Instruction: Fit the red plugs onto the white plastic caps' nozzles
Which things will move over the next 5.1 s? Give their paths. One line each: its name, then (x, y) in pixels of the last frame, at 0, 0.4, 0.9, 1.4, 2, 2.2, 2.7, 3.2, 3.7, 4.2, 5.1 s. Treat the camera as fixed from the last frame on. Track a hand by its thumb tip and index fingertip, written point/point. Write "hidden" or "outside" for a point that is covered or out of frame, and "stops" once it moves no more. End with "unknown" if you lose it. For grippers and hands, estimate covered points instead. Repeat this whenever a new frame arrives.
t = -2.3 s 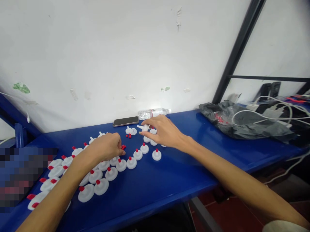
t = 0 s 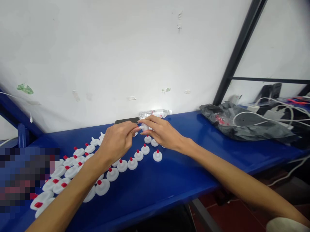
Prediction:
white plastic nozzle cap: (144, 127) (144, 129) (147, 129) (164, 130) (176, 131) stops
small red plug: hidden hidden (143, 130) hidden hidden hidden hidden (174, 126) stops
white plastic nozzle cap: (134, 132) (134, 132) (134, 132) (134, 132) (134, 132) (134, 132) (134, 132) (131, 136) (127, 140) (121, 153) (125, 157)
small red plug: hidden hidden hidden hidden hidden hidden hidden (98, 134) (88, 153) (109, 155) hidden
left hand: (137, 128)/(136, 136) (131, 131)/(136, 137) (137, 129)/(137, 131) (125, 142)/(120, 140) (121, 148)/(117, 144) (122, 149)/(118, 145) (124, 145)/(118, 143) (98, 134)/(103, 135) (89, 153)/(90, 153) (110, 157)/(110, 156) (106, 161)/(114, 162)
right hand: (143, 131)/(137, 124) (146, 132)/(138, 127) (144, 133)/(140, 127) (166, 116)/(166, 116) (170, 123)/(173, 121) (167, 118)/(169, 118) (155, 121)/(153, 123) (129, 132)/(132, 126) (123, 146)/(119, 135) (117, 164)/(109, 151) (120, 163)/(107, 153)

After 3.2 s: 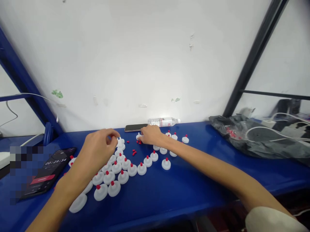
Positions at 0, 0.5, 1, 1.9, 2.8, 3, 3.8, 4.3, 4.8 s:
white plastic nozzle cap: (142, 140) (140, 145) (135, 156) (137, 161) (150, 143) (153, 140) hidden hidden hidden
small red plug: (114, 137) (108, 154) (125, 157) hidden hidden hidden hidden hidden hidden
white plastic nozzle cap: (139, 137) (139, 137) (139, 137) (139, 137) (139, 137) (139, 136) (104, 150) (103, 151) (104, 153)
left hand: (115, 137)/(118, 138) (110, 154)/(108, 154) (127, 159)/(124, 158) (122, 162)/(128, 165) (102, 157)/(107, 149) (98, 156)/(103, 147) (110, 153)/(106, 145) stops
right hand: (139, 137)/(141, 132) (137, 150)/(133, 140) (132, 166)/(127, 153) (135, 166)/(125, 155) (147, 141)/(146, 136) (137, 131)/(140, 130) (110, 138)/(108, 139) (134, 154)/(132, 154) (134, 150)/(134, 154)

